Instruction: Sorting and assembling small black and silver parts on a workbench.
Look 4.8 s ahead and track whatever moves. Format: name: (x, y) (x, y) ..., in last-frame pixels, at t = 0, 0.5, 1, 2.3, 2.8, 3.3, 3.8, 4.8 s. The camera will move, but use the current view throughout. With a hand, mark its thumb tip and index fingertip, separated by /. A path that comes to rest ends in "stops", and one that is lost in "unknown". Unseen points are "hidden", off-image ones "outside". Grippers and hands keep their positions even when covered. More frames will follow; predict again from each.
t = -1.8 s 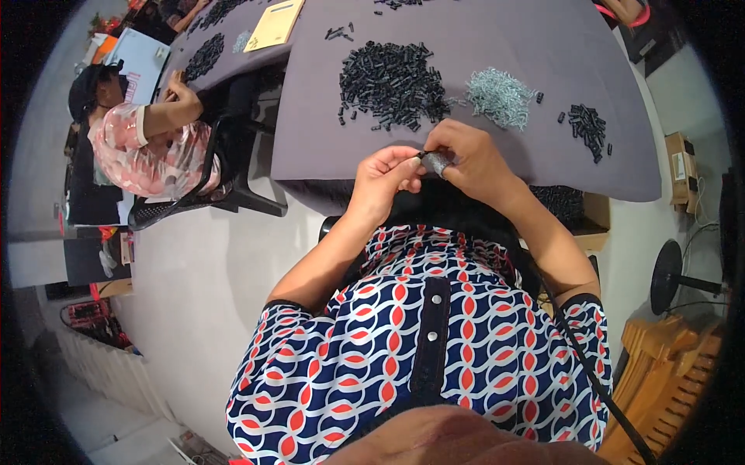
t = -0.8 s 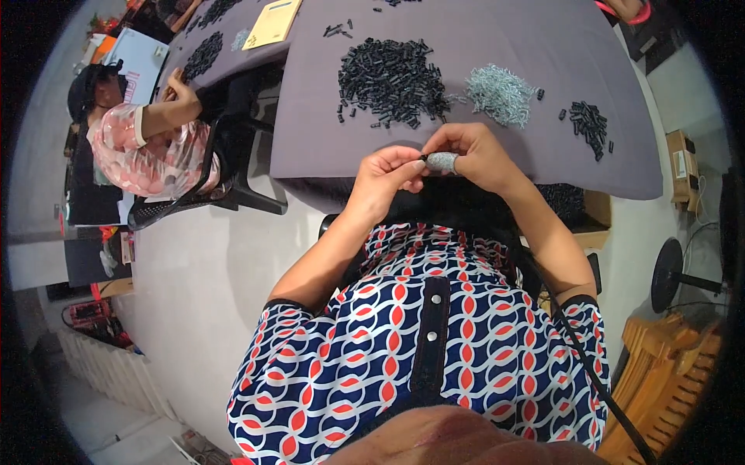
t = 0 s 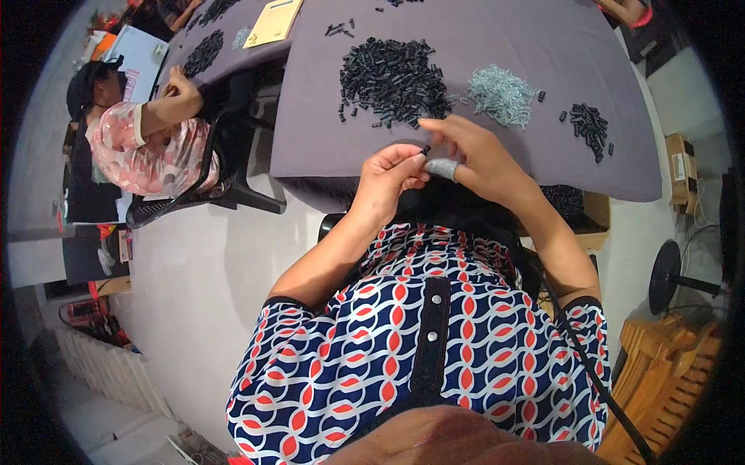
small black plastic clip: (425, 150) (425, 156) (432, 173) (553, 90) stops
small black plastic clip: hidden hidden hidden hidden hidden (384, 119) (391, 123) (427, 202)
left hand: (417, 157)/(423, 153) (415, 156)/(426, 156) (423, 169)/(435, 172) (367, 126)/(365, 120) (383, 122)/(381, 113) (384, 124)/(383, 116) (387, 130)/(384, 125) (422, 211)/(428, 202)
right hand: (444, 163)/(427, 127) (430, 168)/(431, 151) (432, 182)/(436, 168) (484, 138)/(481, 125) (498, 133)/(489, 120) (500, 137)/(493, 124) (501, 135)/(492, 122) (431, 203)/(428, 188)

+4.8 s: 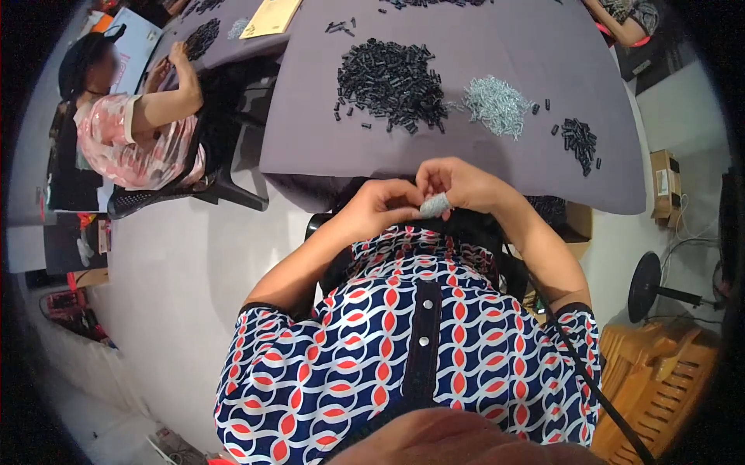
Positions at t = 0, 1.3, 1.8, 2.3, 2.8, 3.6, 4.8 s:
small black plastic clip: (419, 208) (406, 177) (421, 192) (420, 169) (419, 161) hidden (556, 130)
left hand: (413, 216)/(420, 208) (398, 177)/(406, 173) (414, 189)/(422, 188) (414, 174)/(419, 171) (414, 168)/(421, 166) (428, 204)/(434, 210) (406, 135)/(414, 120)
right hand: (423, 209)/(421, 194) (422, 176)/(417, 169) (434, 191)/(428, 185) (433, 165)/(437, 159) (425, 175)/(436, 164) (425, 214)/(434, 202) (475, 154)/(476, 130)

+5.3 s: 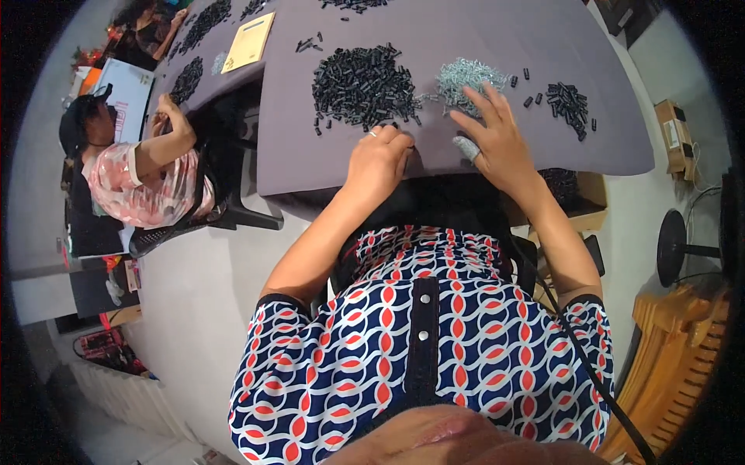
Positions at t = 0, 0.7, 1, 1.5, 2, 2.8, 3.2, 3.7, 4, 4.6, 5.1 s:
small black plastic clip: hidden hidden hidden hidden (365, 133) (411, 187) (393, 163) (400, 169) (403, 174) (387, 156) (393, 161)
left hand: (407, 152)/(409, 144) (379, 131)/(380, 123) (367, 123)/(368, 116) (383, 116)/(381, 104) (365, 136)/(362, 131) (408, 192)/(411, 184) (388, 168)/(392, 161) (397, 175)/(402, 167) (401, 179)/(409, 173) (378, 151)/(389, 146) (383, 157)/(392, 157)
right hand: (468, 139)/(457, 116) (461, 119)/(454, 111) (460, 140)/(454, 128) (461, 139)/(452, 123) (459, 136)/(447, 120) (422, 189)/(416, 181) (465, 126)/(456, 113) (413, 165)/(404, 157) (412, 173)/(406, 167) (409, 167)/(407, 157) (410, 169)/(406, 158)

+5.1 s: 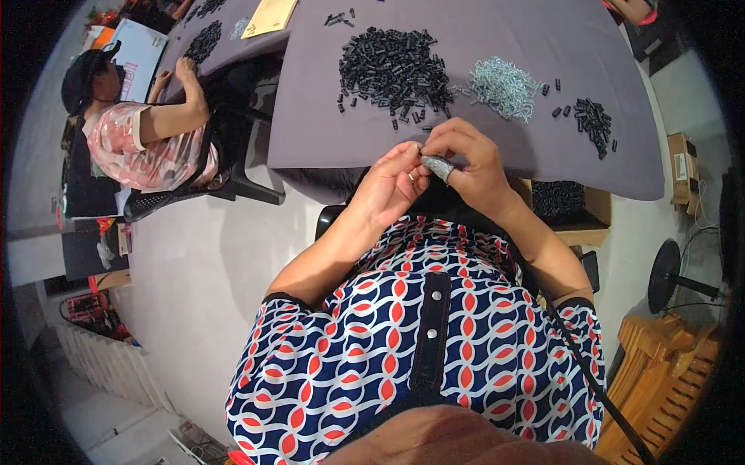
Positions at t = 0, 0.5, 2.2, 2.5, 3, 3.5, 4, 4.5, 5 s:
small black plastic clip: (419, 150) (425, 169) (426, 153) (430, 146) (435, 151) (484, 140) (528, 132) (565, 127) (565, 127)
left hand: (409, 144)/(417, 146) (417, 163)/(424, 164) (421, 146)/(426, 168) (416, 141)/(435, 150) (422, 151)/(438, 157) (440, 168)/(453, 174) (400, 127)/(386, 124) (389, 119)/(386, 113) (408, 114)/(404, 109)
right hand: (437, 161)/(435, 149) (436, 174)/(433, 164) (438, 160)/(431, 145) (442, 164)/(438, 126) (439, 166)/(438, 146) (446, 184)/(449, 171) (548, 119)/(555, 90) (501, 112)/(499, 102) (487, 129)/(485, 121)

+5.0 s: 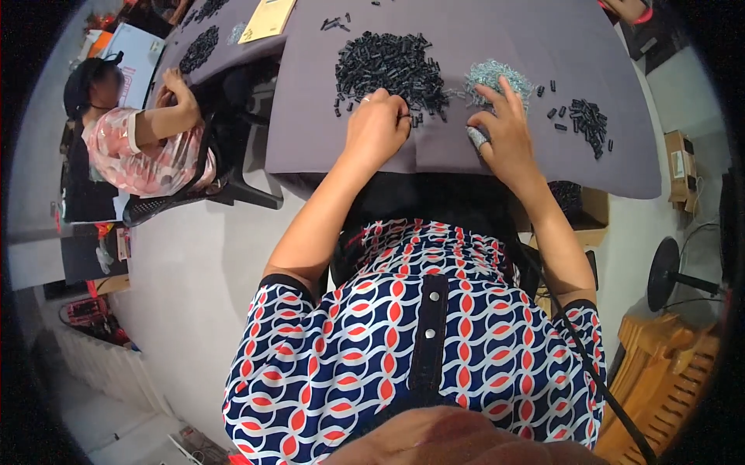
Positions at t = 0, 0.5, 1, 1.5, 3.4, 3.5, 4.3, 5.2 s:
small black plastic clip: hidden (409, 117) (421, 135) (424, 144) (381, 152) (380, 151) (418, 157) (421, 146)
left hand: (404, 118)/(400, 113) (404, 121)/(407, 115) (415, 141)/(421, 129) (412, 136)/(418, 135) (372, 144)/(386, 159) (371, 145)/(384, 160) (407, 148)/(418, 169) (408, 143)/(421, 158)
right hand: (482, 131)/(480, 124) (485, 134)/(478, 123) (455, 147)/(452, 137) (444, 153)/(441, 141) (435, 120)/(425, 111) (435, 120)/(425, 111) (429, 159)/(425, 153) (443, 158)/(437, 133)

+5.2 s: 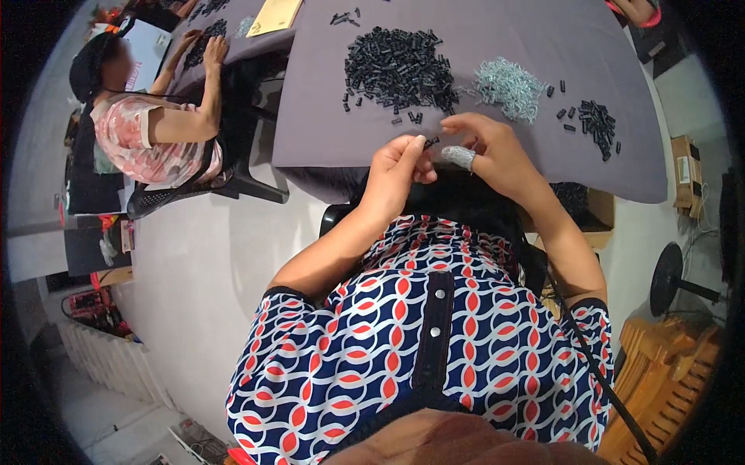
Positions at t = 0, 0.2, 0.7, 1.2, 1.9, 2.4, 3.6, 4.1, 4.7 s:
small black plastic clip: hidden hidden hidden hidden hidden (388, 117) (420, 127) (431, 143) (415, 171)
left hand: (417, 138)/(430, 153) (417, 134)/(434, 146) (428, 151)/(442, 162) (442, 163)/(455, 172) (389, 120)/(387, 114) (386, 123)/(385, 114) (410, 118)/(420, 120) (425, 137)/(428, 146) (406, 165)/(416, 166)
right hand: (452, 154)/(446, 129) (444, 159)/(441, 123) (441, 167)/(442, 150) (449, 185)/(452, 170) (551, 117)/(565, 91) (493, 127)/(480, 105) (447, 142)/(445, 130) (440, 152)/(438, 141) (427, 170)/(421, 164)

